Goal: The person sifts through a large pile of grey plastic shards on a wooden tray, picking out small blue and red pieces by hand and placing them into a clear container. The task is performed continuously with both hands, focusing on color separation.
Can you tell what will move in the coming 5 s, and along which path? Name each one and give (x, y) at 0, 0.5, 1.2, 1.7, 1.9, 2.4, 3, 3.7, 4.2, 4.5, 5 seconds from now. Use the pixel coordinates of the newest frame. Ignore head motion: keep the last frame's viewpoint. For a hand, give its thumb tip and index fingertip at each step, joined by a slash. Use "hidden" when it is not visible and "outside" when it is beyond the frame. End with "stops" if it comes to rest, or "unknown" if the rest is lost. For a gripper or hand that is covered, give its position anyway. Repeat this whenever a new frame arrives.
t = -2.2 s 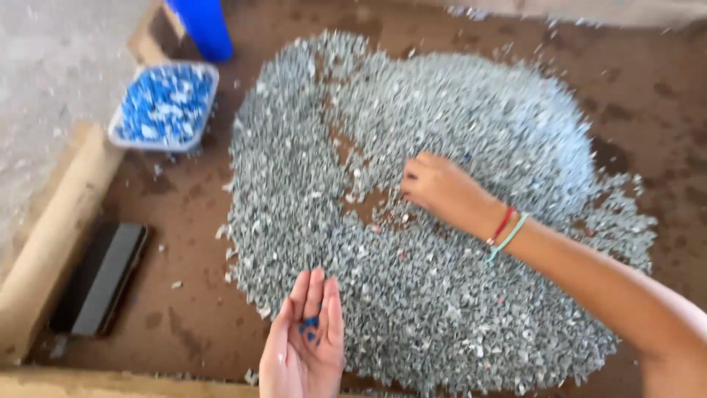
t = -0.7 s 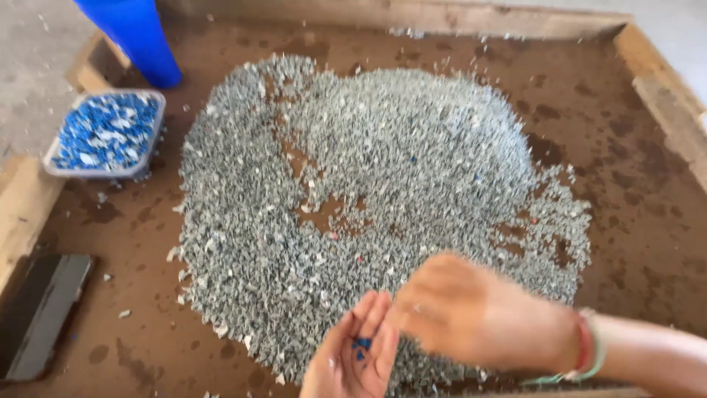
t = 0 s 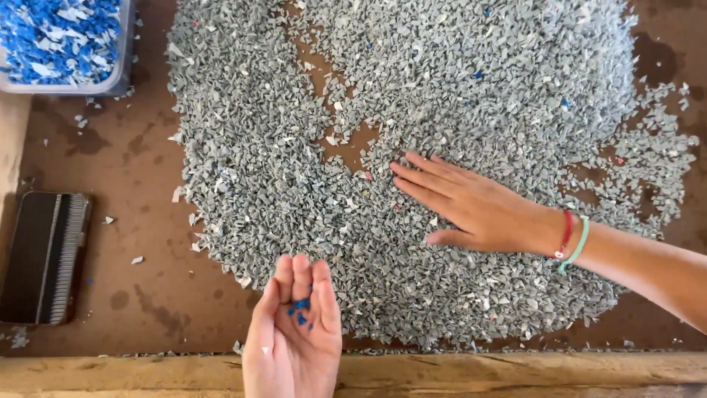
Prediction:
small bunch of blue plastic pieces: (299, 311) (301, 317) (293, 318) (297, 317) (294, 318) (299, 316) (294, 315) (292, 315) (376, 332) (361, 318) (268, 306)
pile of grey plastic shards: (414, 149) (393, 150) (397, 158) (401, 165) (401, 165) (401, 165) (401, 165) (401, 165) (401, 165) (401, 165) (388, 157)
left hand: (274, 287)/(290, 259) (273, 293)/(288, 270) (264, 298)/(274, 277) (267, 294)/(278, 280) (265, 297)/(276, 280) (268, 294)/(280, 279) (264, 292)/(276, 278) (263, 292)/(277, 276) (360, 298)/(401, 263) (344, 285)/(380, 258) (234, 285)/(249, 249)
right hand: (429, 244)/(394, 178) (485, 255)/(442, 204) (437, 345)/(384, 252) (437, 197)/(423, 187) (390, 200)/(377, 186) (389, 196)/(380, 188) (390, 194)/(378, 190) (401, 154)/(401, 149) outside/(376, 388) (389, 331)/(359, 328) (333, 200)/(313, 130)

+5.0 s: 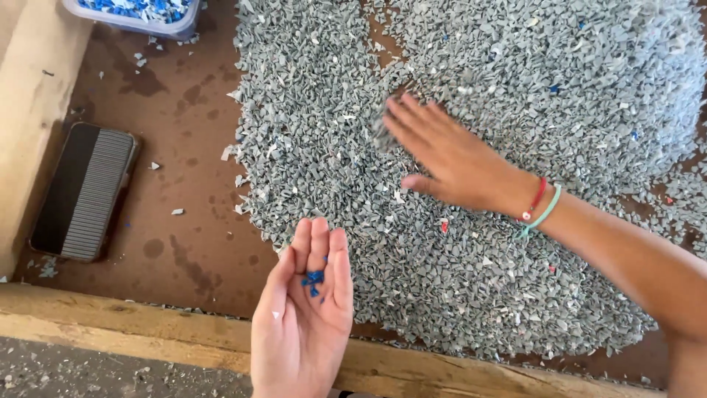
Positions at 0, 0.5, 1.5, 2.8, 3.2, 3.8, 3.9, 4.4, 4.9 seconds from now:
small bunch of blue plastic pieces: (314, 282) (310, 288) (310, 290) (308, 287) (396, 303) (396, 303) (383, 299) (325, 288) (326, 292)
left hand: (283, 256)/(303, 222) (280, 264)/(298, 235) (279, 266)/(297, 245) (279, 263)/(297, 242) (383, 268)/(422, 233) (382, 268)/(424, 240) (366, 265)/(407, 234) (297, 261)/(332, 221) (298, 265)/(331, 229)
right hand: (403, 188)/(385, 114) (470, 273)/(426, 197) (404, 128)/(394, 75) (440, 73)/(446, 73) (463, 262)/(420, 274) (428, 327)/(418, 316) (443, 310)/(430, 295) (450, 110)/(449, 97) (449, 105)/(451, 94)

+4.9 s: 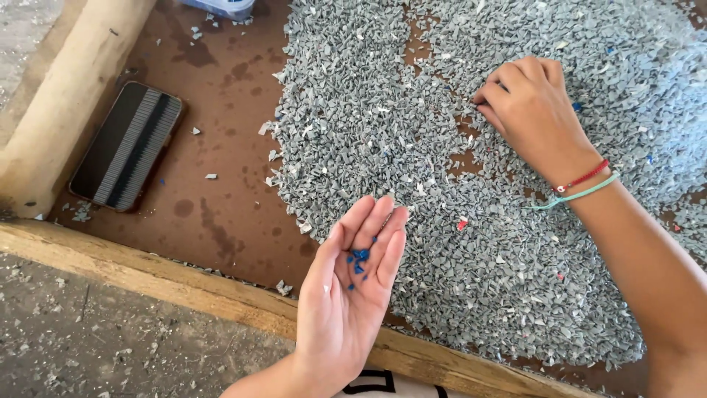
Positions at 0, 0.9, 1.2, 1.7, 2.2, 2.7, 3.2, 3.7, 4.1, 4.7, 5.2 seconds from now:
small bunch of blue plastic pieces: (358, 259) (353, 254) (356, 255) (366, 257) (458, 300) (303, 246) (293, 260) (298, 259) (298, 262) (298, 254) (297, 252)
pile of grey plastic shards: (486, 164) (486, 164) (486, 164) (486, 164) (486, 164) (495, 154) (493, 142) stops
left hand: (334, 230)/(369, 201) (329, 227)/(361, 199) (333, 229)/(365, 202) (347, 228)/(379, 195) (453, 262)/(489, 249) (285, 218)/(304, 185) (272, 240)/(290, 217) (275, 239)/(296, 220) (276, 237)/(288, 228) (276, 233)/(291, 224) (276, 230)/(285, 220)
right hand: (481, 110)/(485, 100) (455, 93)/(452, 84) (452, 90)/(456, 84) (464, 90)/(466, 91) (488, 325)/(463, 310) (417, 98)/(455, 31) (378, 127)/(399, 53) (402, 135)/(416, 65) (477, 8)/(470, 3) (423, 127)/(420, 85) (430, 100)/(430, 62)

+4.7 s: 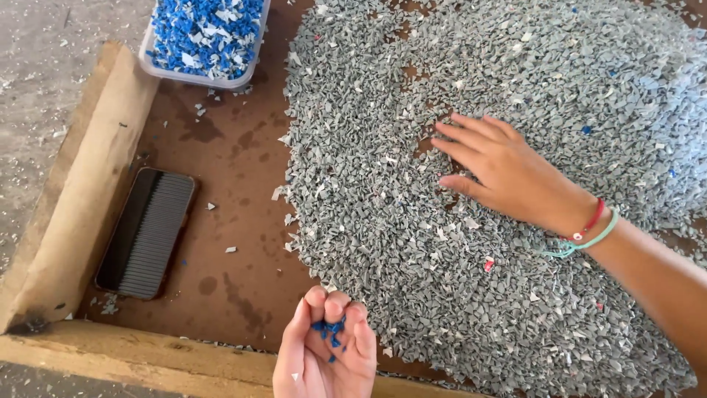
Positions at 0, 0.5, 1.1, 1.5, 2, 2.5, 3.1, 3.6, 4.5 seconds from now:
small bunch of blue plastic pieces: (329, 329) (329, 330) (328, 331) (328, 329) (383, 322) (335, 321) (338, 324) (304, 286) hidden
left hand: (304, 309)/(318, 299) (304, 308)/(313, 299) (305, 309)/(312, 304) (304, 307)/(312, 302) (358, 296)/(388, 254) (311, 300)/(329, 262) (314, 305)/(335, 278) (286, 260)/(314, 216) outside
right hand: (438, 186)/(427, 138) (440, 154)/(433, 114) (430, 131)/(423, 113) (420, 123)/(424, 115) (403, 320)/(384, 324) (388, 66)/(434, 15) (366, 155)/(364, 91) (511, 367)/(466, 290) (568, 381)/(546, 338)

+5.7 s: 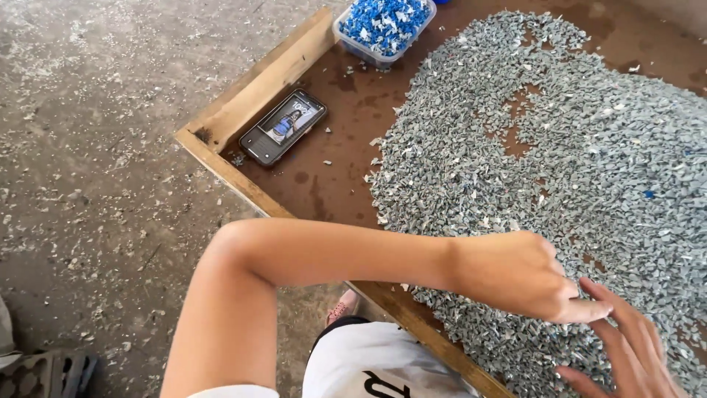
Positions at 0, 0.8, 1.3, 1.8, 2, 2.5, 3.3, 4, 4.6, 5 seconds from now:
pile of grey plastic shards: (547, 205) (547, 205) (547, 205) (547, 205) (547, 205) (557, 222) (586, 245) (613, 255) (605, 274) (621, 284)
left hand: (566, 293)/(602, 300) (584, 324)/(579, 333) (566, 320)/(563, 328) (552, 324)/(552, 333) (541, 317)/(545, 318) (607, 325)/(613, 335) outside outside/(637, 396) outside/(635, 396) outside/(633, 397)
right hand: (555, 373)/(575, 295) outside unknown

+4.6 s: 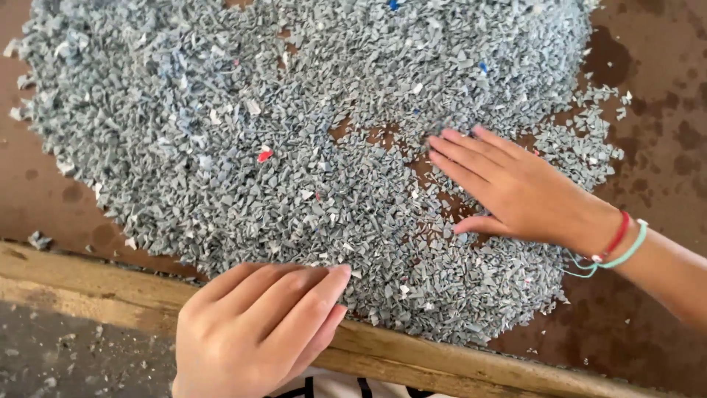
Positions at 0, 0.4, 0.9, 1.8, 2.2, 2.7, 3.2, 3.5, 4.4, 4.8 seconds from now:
left hand: (343, 299)/(346, 273) (342, 298)/(345, 276) (347, 291)/(344, 274) (332, 311)/(355, 289) (430, 276)/(485, 252) (304, 219)/(350, 175) (298, 229)/(355, 189) (298, 233)/(353, 194) (405, 254)/(457, 228) (413, 255)/(471, 241)
right hand: (454, 237)/(431, 155) (455, 207)/(437, 149) (456, 171)/(444, 144) (434, 154)/(440, 142) (509, 331)/(491, 332) (461, 147)/(458, 136) (452, 148)/(453, 135) (455, 150)/(458, 136) (461, 338)/(459, 295) (445, 320)/(411, 308)

